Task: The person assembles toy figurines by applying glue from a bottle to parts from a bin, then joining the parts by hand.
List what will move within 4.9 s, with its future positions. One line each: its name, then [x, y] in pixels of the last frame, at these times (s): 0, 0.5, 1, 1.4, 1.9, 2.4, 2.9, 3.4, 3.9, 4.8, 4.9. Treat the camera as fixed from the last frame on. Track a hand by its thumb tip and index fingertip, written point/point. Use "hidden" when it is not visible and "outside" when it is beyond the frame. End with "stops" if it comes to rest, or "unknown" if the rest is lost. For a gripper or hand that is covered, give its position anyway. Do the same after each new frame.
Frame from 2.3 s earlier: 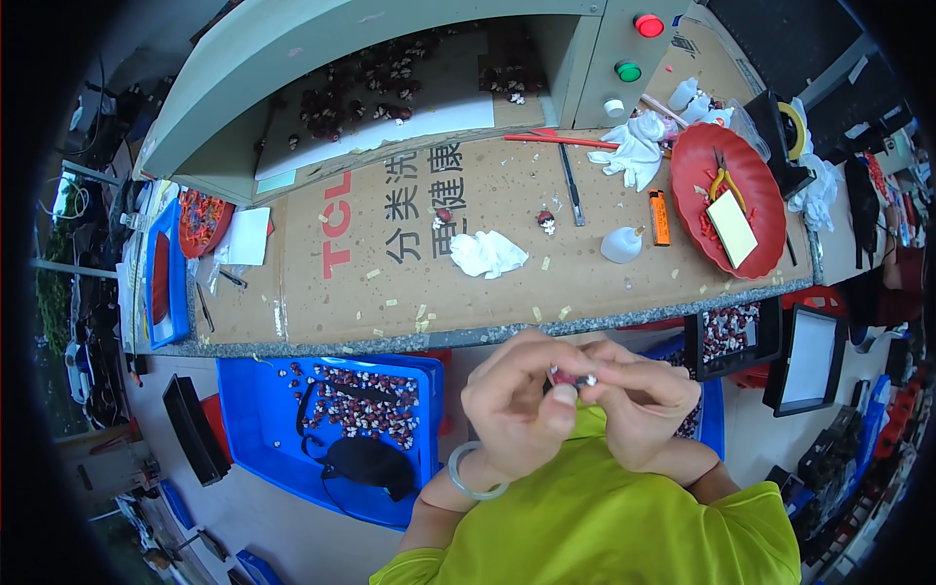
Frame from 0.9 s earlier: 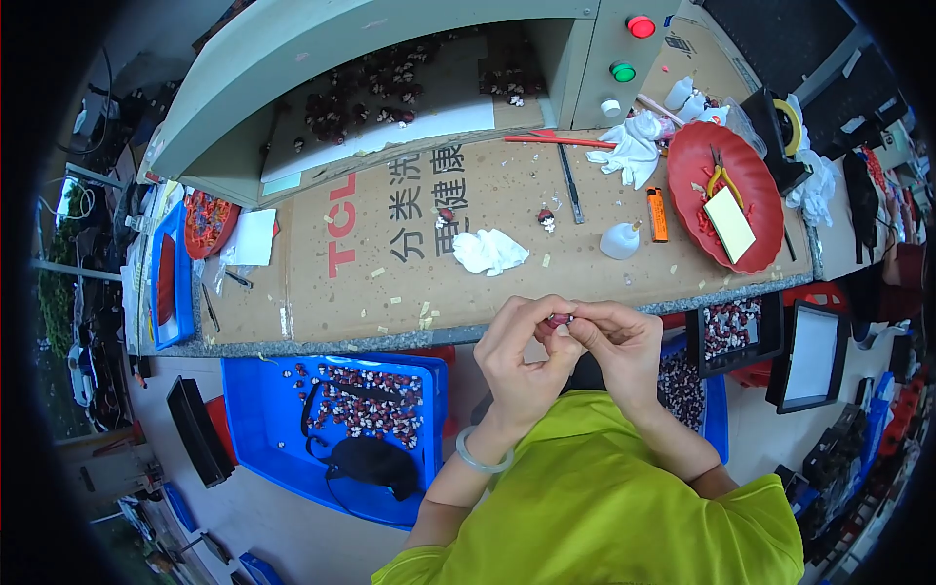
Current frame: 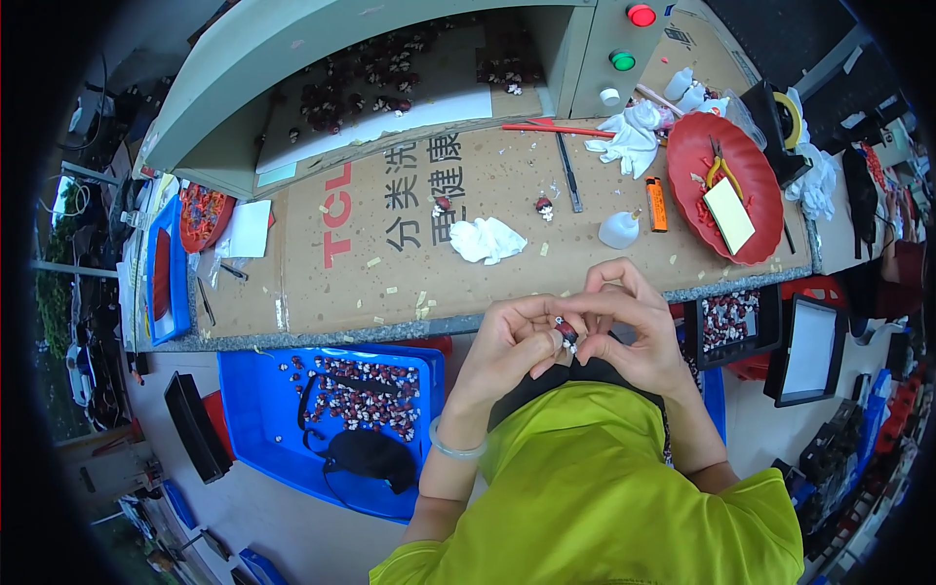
small maroon and white figurine: [566, 333] [579, 327] [581, 320] [588, 324] [581, 317] [578, 312] [569, 310] [563, 306] [309, 386] hidden hidden
left hand: [552, 336]/[579, 318] [578, 344]/[593, 310] [595, 347]/[572, 287] [602, 345]/[585, 296] [580, 331]/[577, 291] [572, 315]/[574, 286] [572, 319]/[581, 277] [548, 315]/[569, 274] [315, 391]/[300, 382] [507, 41]/[506, 26] [503, 39]/[500, 25]
right hand: [575, 343]/[572, 300] [573, 350]/[572, 316] [579, 328]/[580, 299] [584, 336]/[588, 304] [574, 329]/[597, 283] [570, 327]/[596, 275] [561, 327]/[589, 272] [557, 322]/[585, 270] [619, 269]/[657, 220] [600, 247]/[613, 224] [600, 247]/[612, 224]

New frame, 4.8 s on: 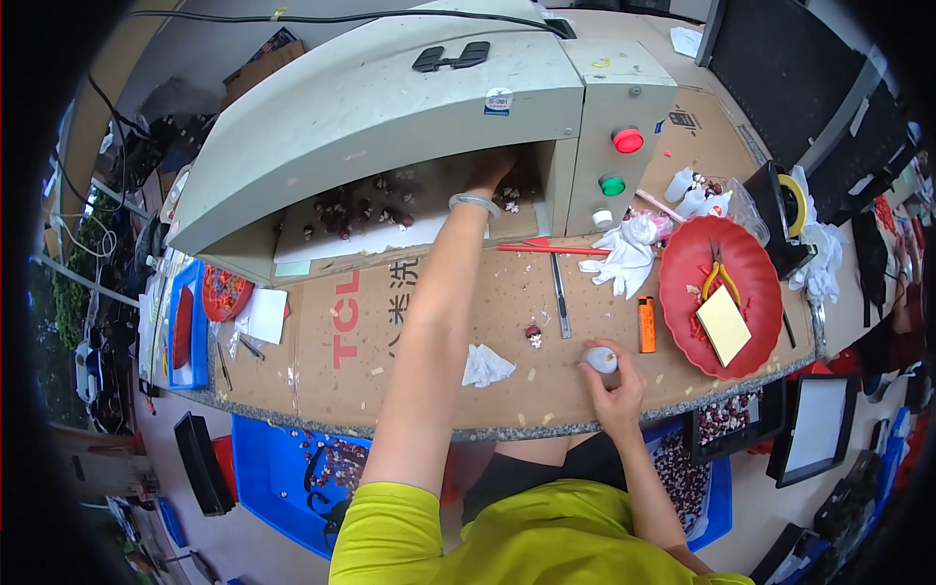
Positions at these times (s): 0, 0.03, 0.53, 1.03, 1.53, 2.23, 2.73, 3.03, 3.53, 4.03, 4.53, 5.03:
small maroon and white figurine: hidden hidden [512, 372] [536, 430] [528, 427] [527, 430] [528, 430] [529, 430] [529, 431] [527, 432] [500, 419] [512, 454]
white glue bottle with yellow nozzle: [601, 358] [602, 359] [609, 377] [598, 473] [584, 476] [577, 487] [578, 490] [579, 489] [582, 487] [585, 482] [607, 409] [606, 364]
left hand: [511, 141]/[510, 124] [506, 140]/[503, 124] [511, 376]/[510, 349] [534, 439]/[535, 412] [524, 437]/[529, 410] stops
right hand: [588, 367]/[601, 345] [588, 367]/[600, 345] [603, 380]/[619, 338] [590, 473]/[618, 440] [575, 472]/[604, 440] [570, 479]/[597, 454] [572, 481]/[593, 458] [571, 481]/[595, 460] [572, 479]/[594, 459] [571, 478]/[595, 457] [592, 420]/[602, 385] [618, 396]/[644, 364]

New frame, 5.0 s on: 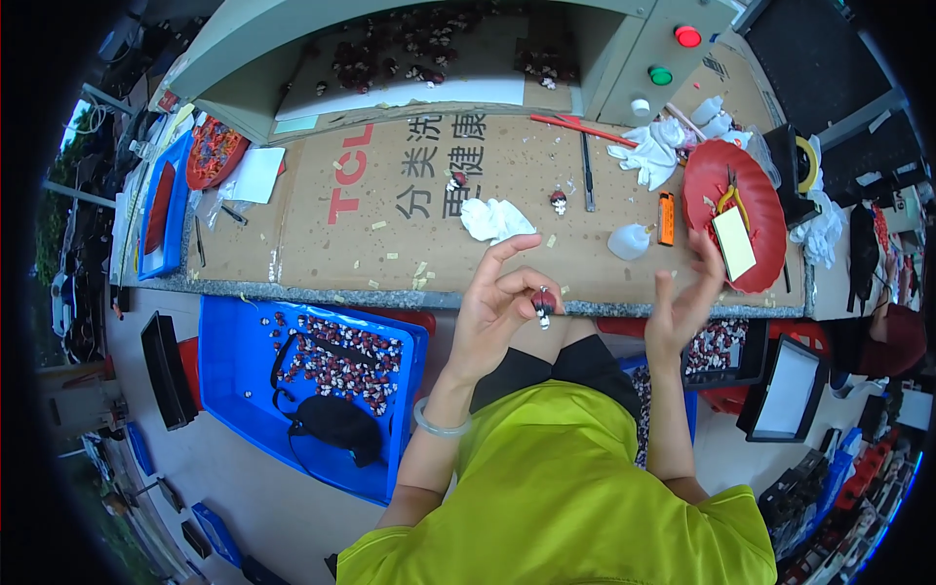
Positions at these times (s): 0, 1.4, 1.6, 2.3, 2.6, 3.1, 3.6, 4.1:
small maroon and white figurine: [543, 304] [580, 305] [577, 309] [570, 301] [563, 297] [557, 305] [572, 314] [573, 307]
left hand: [541, 307]/[534, 239] [592, 313]/[580, 269] [590, 312]/[581, 274] [588, 309]/[574, 270] [571, 310]/[561, 269] [578, 322]/[560, 276] [596, 324]/[577, 280] [576, 320]/[573, 285]
right hand: [646, 268]/[676, 237] [581, 308]/[580, 289] [583, 310]/[583, 295] [584, 304]/[578, 291] [572, 299]/[570, 284] [572, 308]/[571, 291] [574, 319]/[574, 299] [576, 319]/[587, 288]

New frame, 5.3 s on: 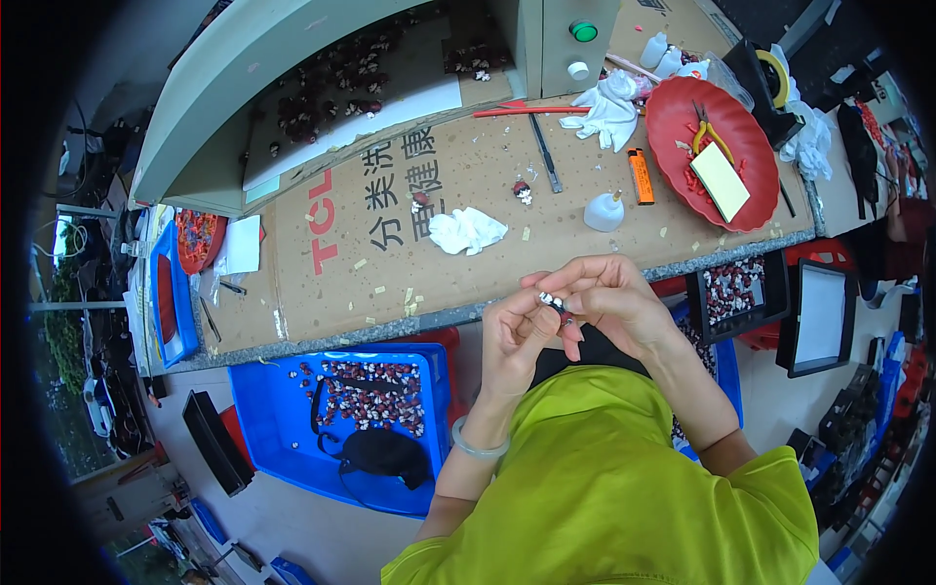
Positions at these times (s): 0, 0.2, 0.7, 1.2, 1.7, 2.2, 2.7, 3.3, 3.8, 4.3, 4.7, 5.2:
small maroon and white figurine: [557, 307] [555, 307] [547, 304] [546, 308] [545, 311] [547, 309] [555, 316] [551, 314] [548, 306] [547, 303] [544, 295] [543, 291]
left hand: [552, 308]/[570, 311] [551, 310]/[569, 311] [534, 302]/[563, 311] [535, 305]/[562, 317] [532, 308]/[564, 318] [532, 303]/[562, 313] [544, 314]/[570, 313] [535, 313]/[572, 313] [515, 294]/[564, 313] [510, 289]/[559, 307] [536, 299]/[546, 284] [543, 305]/[540, 275]
right hand: [569, 297]/[544, 285] [564, 299]/[541, 288] [556, 296]/[533, 289] [547, 293]/[529, 290] [562, 311]/[534, 298] [565, 310]/[536, 293] [571, 315]/[545, 298] [573, 308]/[541, 293] [560, 295]/[531, 291] [562, 300]/[548, 285] [570, 299]/[556, 285] [567, 295]/[562, 262]

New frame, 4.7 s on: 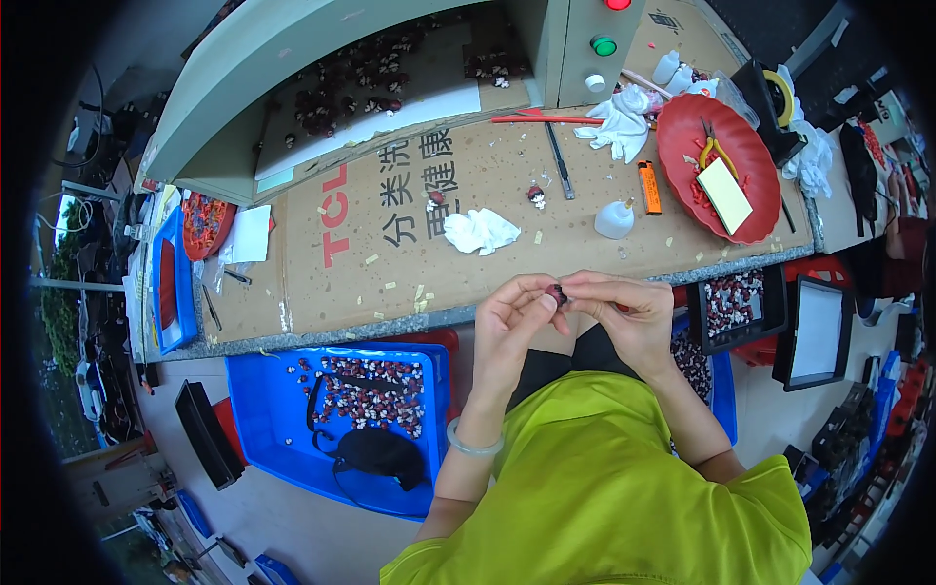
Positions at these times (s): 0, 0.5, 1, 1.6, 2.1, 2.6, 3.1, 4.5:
small maroon and white figurine: [557, 294] [556, 291] [432, 321] hidden hidden hidden hidden hidden
small maroon and white figurine: hidden hidden hidden hidden hidden [392, 113] [400, 241] [424, 255]
left hand: [549, 297]/[559, 284] [555, 304]/[553, 275] [422, 326]/[419, 314] [361, 189]/[355, 172] [479, 60]/[468, 57] [400, 114]/[394, 102] [402, 251]/[393, 234] [426, 262]/[423, 244]
right hand: [581, 299]/[569, 284] [578, 295]/[575, 263] [645, 264]/[645, 244] [601, 225]/[615, 197] [595, 225]/[606, 202] [606, 214]/[612, 195] [586, 214]/[606, 190] [607, 205]/[620, 188]

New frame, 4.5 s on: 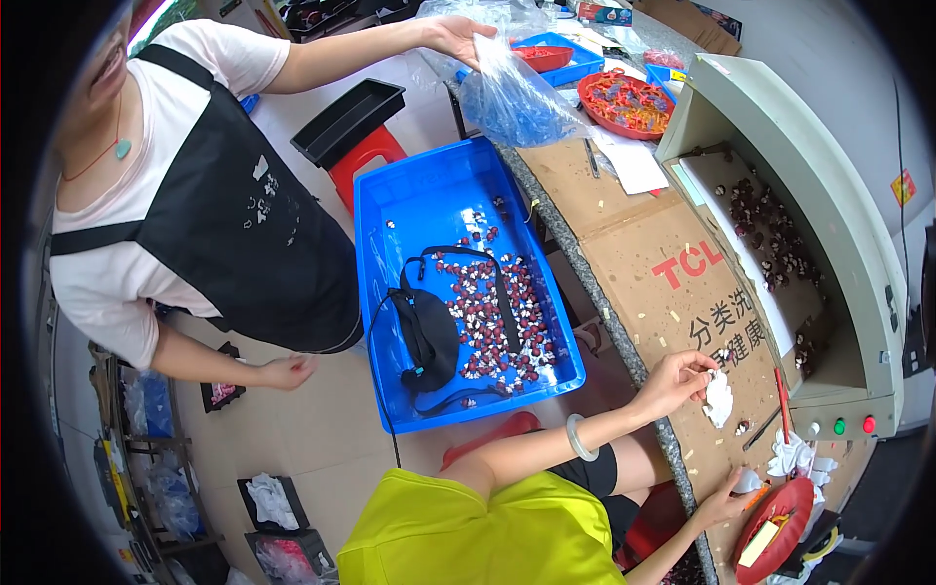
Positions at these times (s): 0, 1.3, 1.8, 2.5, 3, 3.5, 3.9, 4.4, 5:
small maroon and white figurine: [712, 373] [719, 380] [715, 387] [720, 382] [719, 385] [721, 391] [721, 389] [716, 385] [713, 385]
left hand: [710, 377]/[718, 369] [715, 392]/[722, 384] [714, 391]/[722, 385] [716, 393]/[723, 385] [715, 394]/[721, 387] [718, 395]/[726, 387] [716, 395]/[723, 389] [713, 389]/[719, 383] [710, 393]/[716, 386]

